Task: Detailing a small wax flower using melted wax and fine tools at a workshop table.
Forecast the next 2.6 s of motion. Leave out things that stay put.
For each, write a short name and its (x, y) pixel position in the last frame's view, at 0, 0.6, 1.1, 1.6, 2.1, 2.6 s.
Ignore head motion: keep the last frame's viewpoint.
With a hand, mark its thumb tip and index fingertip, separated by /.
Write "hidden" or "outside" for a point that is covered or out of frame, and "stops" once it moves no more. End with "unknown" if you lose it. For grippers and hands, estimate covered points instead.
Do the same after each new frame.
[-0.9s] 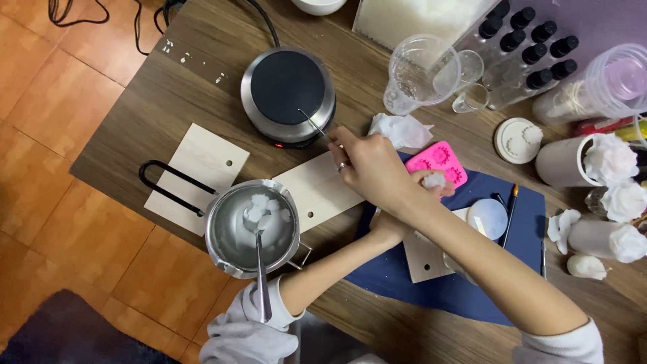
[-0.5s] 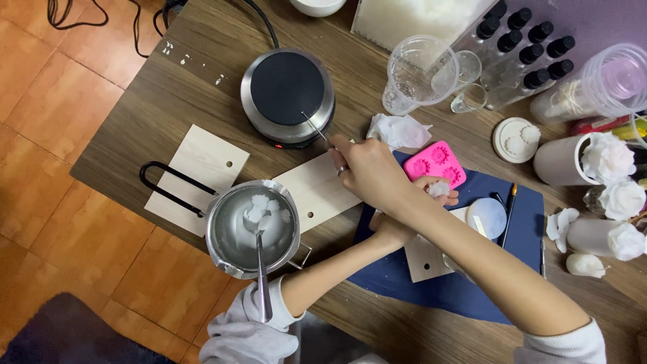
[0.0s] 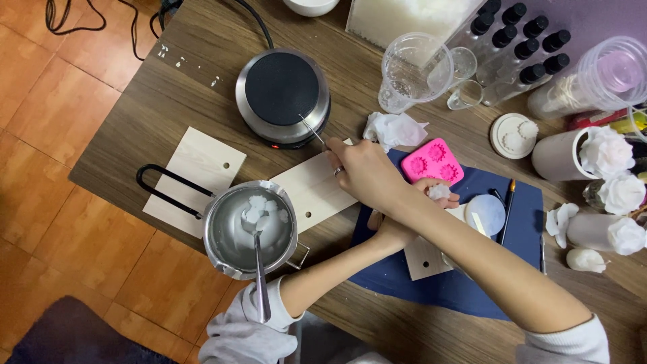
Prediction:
small white wax flower: (438, 192) (441, 192) (440, 190) (441, 190) (441, 189) (432, 172)
left hand: (419, 163)/(421, 149) (418, 172)/(420, 158) (423, 170)/(423, 155) (425, 173)/(423, 156) (429, 174)/(426, 158) (424, 178)/(436, 159)
right hand: (334, 153)/(341, 163) (327, 145)/(339, 162) (333, 146)/(342, 162) (336, 145)/(340, 160) (335, 148)/(338, 157) (505, 173)/(497, 167)

